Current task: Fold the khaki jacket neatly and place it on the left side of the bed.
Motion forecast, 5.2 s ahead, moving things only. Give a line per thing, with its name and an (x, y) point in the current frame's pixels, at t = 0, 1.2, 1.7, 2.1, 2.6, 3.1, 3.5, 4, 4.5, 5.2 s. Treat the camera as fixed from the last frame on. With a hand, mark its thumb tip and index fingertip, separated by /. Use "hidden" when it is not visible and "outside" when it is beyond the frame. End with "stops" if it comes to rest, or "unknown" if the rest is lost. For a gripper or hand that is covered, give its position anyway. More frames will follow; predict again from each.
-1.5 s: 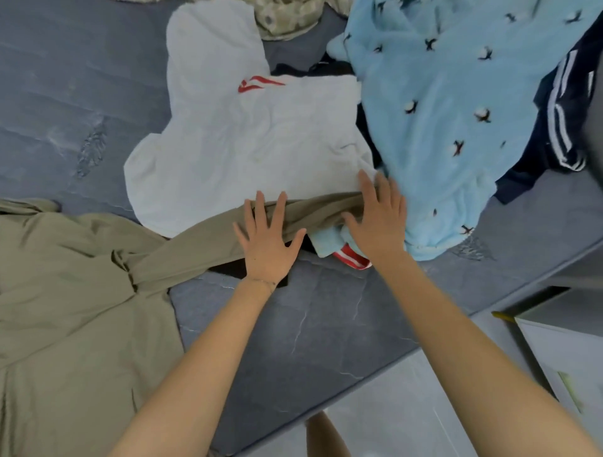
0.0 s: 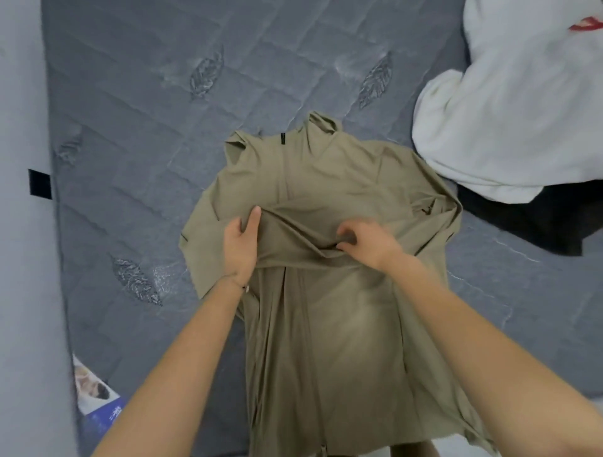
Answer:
khaki jacket: (330, 273) (323, 263) (327, 270) (327, 270) (327, 270) (330, 276) (318, 266) (311, 228) (313, 223) (315, 228)
left hand: (255, 207)/(257, 229) (235, 230)/(217, 215) (287, 291)/(265, 257) (321, 392)/(301, 353) (303, 404)/(298, 375) (269, 427)/(249, 415) (296, 411)/(296, 396) (246, 254)/(237, 248) (207, 204)/(213, 195) (273, 190)/(253, 167)
right hand: (339, 244)/(338, 234) (326, 202)/(342, 192) (330, 289)/(343, 243) (372, 380)/(386, 332) (404, 403)/(420, 361) (418, 411)/(449, 393) (400, 387)/(398, 378) (376, 226)/(385, 222) (378, 151)/(374, 150) (326, 170)/(337, 142)

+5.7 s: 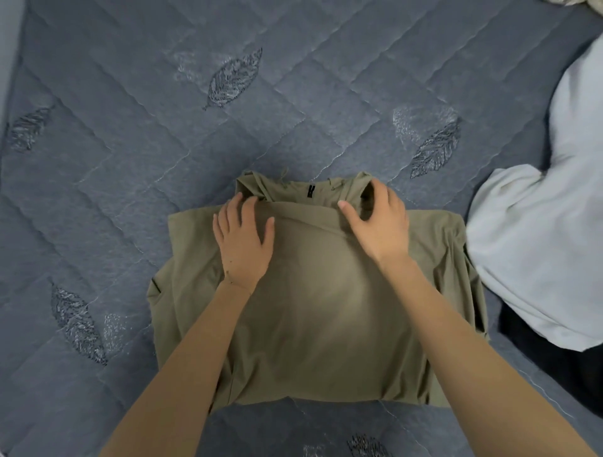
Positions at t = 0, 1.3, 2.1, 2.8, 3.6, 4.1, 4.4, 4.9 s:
left hand: (269, 218)/(252, 203) (259, 211)/(254, 206) (276, 210)/(274, 223) (306, 233)/(295, 224) (298, 186)/(281, 162) (301, 208)/(297, 207) (282, 214)/(285, 206) (311, 338)/(307, 320)
right hand: (342, 200)/(370, 183) (353, 212)/(353, 236) (331, 218)/(329, 213) (333, 235)/(346, 215) (352, 168)/(367, 146) (351, 205)/(358, 185) (359, 226)/(378, 216) (356, 335)/(360, 324)

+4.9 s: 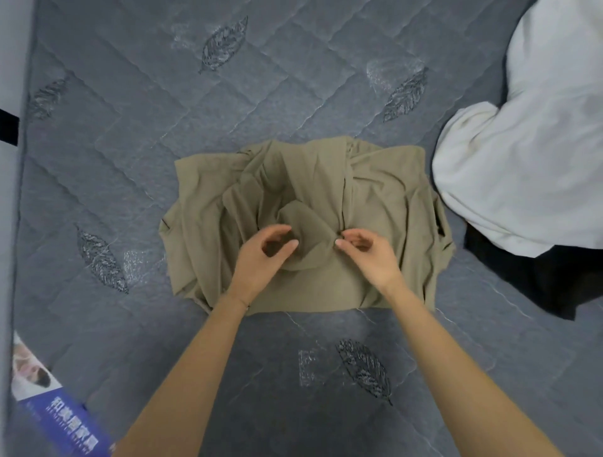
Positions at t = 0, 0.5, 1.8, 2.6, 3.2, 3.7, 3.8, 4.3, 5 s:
khaki jacket: (306, 226) (307, 229) (237, 234) (240, 234) (258, 257) (258, 287) (254, 288) (251, 307) (85, 394)
left hand: (297, 244)/(293, 232) (364, 253)/(349, 214) (172, 253)/(145, 239) (221, 273)/(200, 247) (258, 290)/(243, 258) (230, 322)/(168, 317) (221, 323)/(166, 335) (202, 337)/(177, 326) outside
right hand: (336, 244)/(340, 237) (402, 214)/(452, 201) (221, 220)/(223, 186) (227, 200)/(241, 148) (288, 255)/(314, 243) (294, 284)/(333, 243) (285, 283)/(321, 240) (274, 294)/(287, 289) (85, 417)/(105, 407)

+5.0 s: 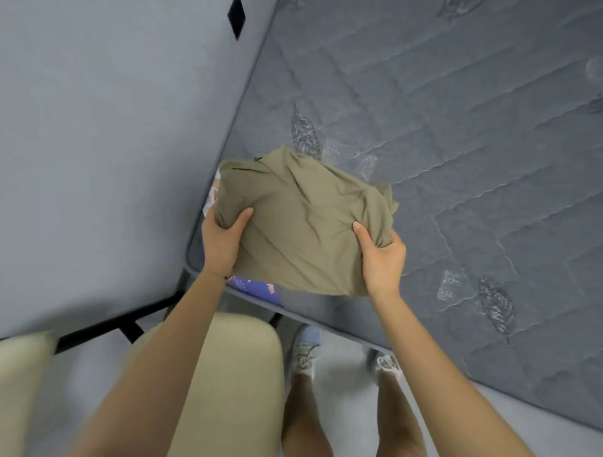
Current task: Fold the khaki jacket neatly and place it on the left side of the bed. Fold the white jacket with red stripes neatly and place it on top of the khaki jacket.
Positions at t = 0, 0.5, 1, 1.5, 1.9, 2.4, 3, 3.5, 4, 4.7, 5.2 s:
khaki jacket: (303, 224) (275, 234) (283, 230) (280, 225) stops
left hand: (250, 210)/(237, 201) (230, 218)/(223, 209) (239, 214)/(225, 206) (321, 219)/(305, 174) outside outside outside outside outside outside outside
right hand: (356, 222)/(359, 225) (319, 240)/(322, 244) (329, 236)/(335, 243) (383, 230)/(420, 195) outside outside outside outside outside outside outside

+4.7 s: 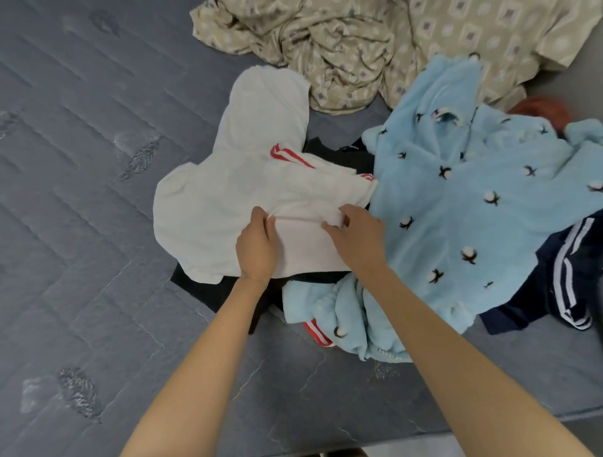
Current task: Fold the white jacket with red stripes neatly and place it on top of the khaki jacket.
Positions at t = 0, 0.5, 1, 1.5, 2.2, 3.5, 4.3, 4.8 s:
white jacket with red stripes: (259, 193) (242, 221) (47, 328) outside (1, 354) (94, 345) outside outside
left hand: (269, 215)/(268, 226) (86, 174)/(94, 205) unknown
right hand: (324, 219)/(336, 222) (213, 139)/(247, 175) unknown

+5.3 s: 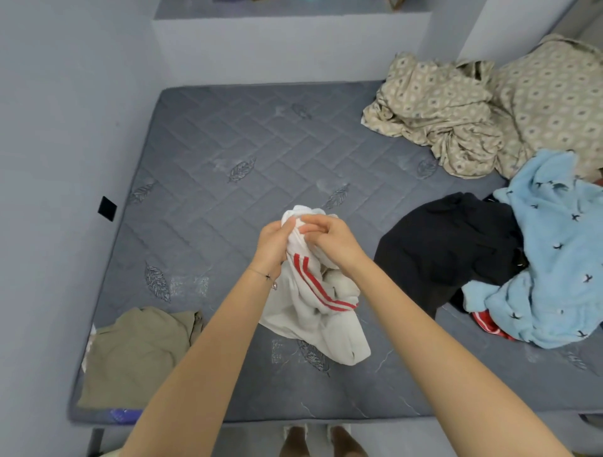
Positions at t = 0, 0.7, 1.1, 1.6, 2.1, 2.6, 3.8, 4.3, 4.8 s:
white jacket with red stripes: (316, 287) (304, 249) (299, 251) (300, 275) (287, 277) (279, 250) (298, 276) (289, 278) (266, 279)
left hand: (295, 220)/(302, 226) (261, 144)/(282, 139) (255, 173)/(266, 173) (303, 237)/(293, 199) (258, 192)/(267, 205) (213, 143)/(222, 160) (291, 280)/(290, 270) (246, 235)/(244, 241) (225, 191)/(215, 211)
right hand: (312, 237)/(299, 222) (323, 210)/(326, 218) (333, 153)/(355, 168) (304, 178)/(320, 193) (301, 215)/(313, 207) (287, 251)/(316, 223) (314, 196)/(325, 210) (297, 214)/(318, 226) (301, 288)/(316, 283)

